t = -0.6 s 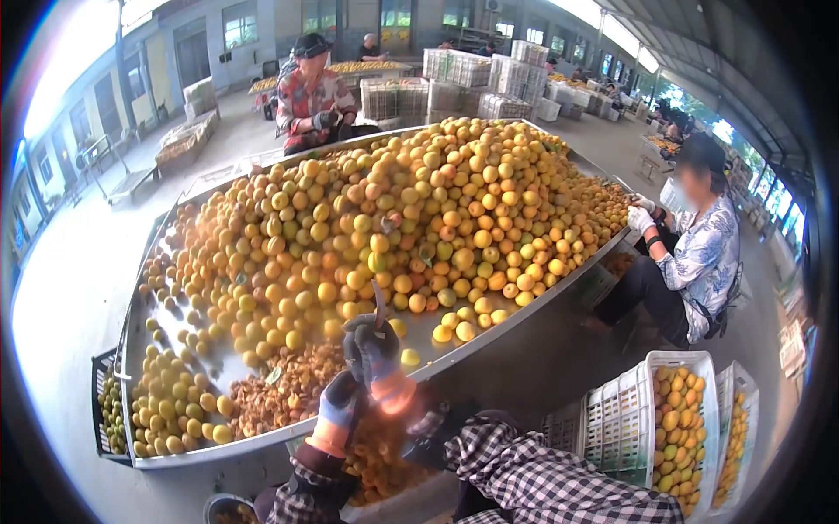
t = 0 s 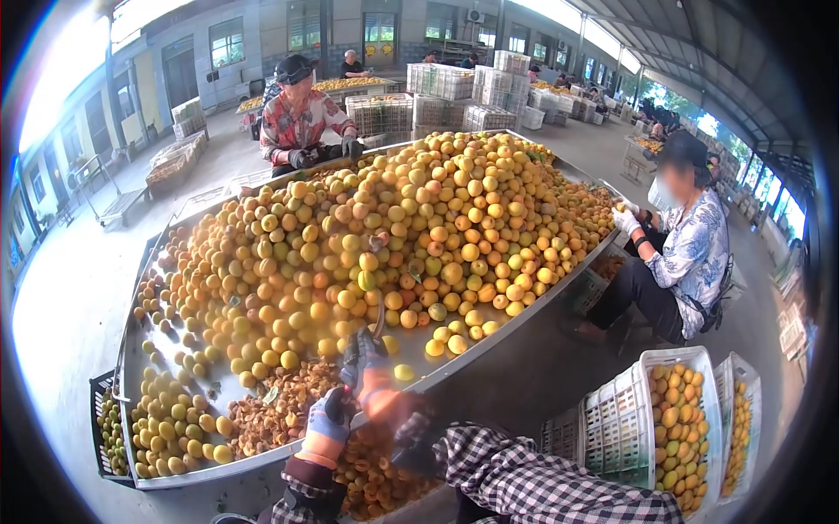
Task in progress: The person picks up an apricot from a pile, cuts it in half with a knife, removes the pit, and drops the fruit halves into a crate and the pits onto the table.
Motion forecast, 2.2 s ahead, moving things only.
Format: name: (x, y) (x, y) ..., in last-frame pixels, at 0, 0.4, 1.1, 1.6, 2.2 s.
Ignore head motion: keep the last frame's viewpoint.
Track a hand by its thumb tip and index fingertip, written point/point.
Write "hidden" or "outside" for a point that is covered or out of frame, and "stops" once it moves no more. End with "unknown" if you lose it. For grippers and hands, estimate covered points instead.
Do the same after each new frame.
curved-blade knife: (380, 321) (381, 330) (384, 303) (400, 301) (359, 326)
cut apricot: hidden hidden (318, 393) (367, 443) hidden
whole yellow apricot: (388, 346) (388, 346) (388, 346) (388, 346) (347, 356)
left hand: (349, 407)/(348, 390) (349, 407)/(350, 391) (322, 393)/(317, 375) (356, 416)/(363, 402) (332, 392)/(324, 372)
right hand: (362, 330)/(357, 343) (366, 329)/(359, 342) (368, 312)/(364, 331) (392, 322)/(402, 313) (355, 364)/(351, 343)

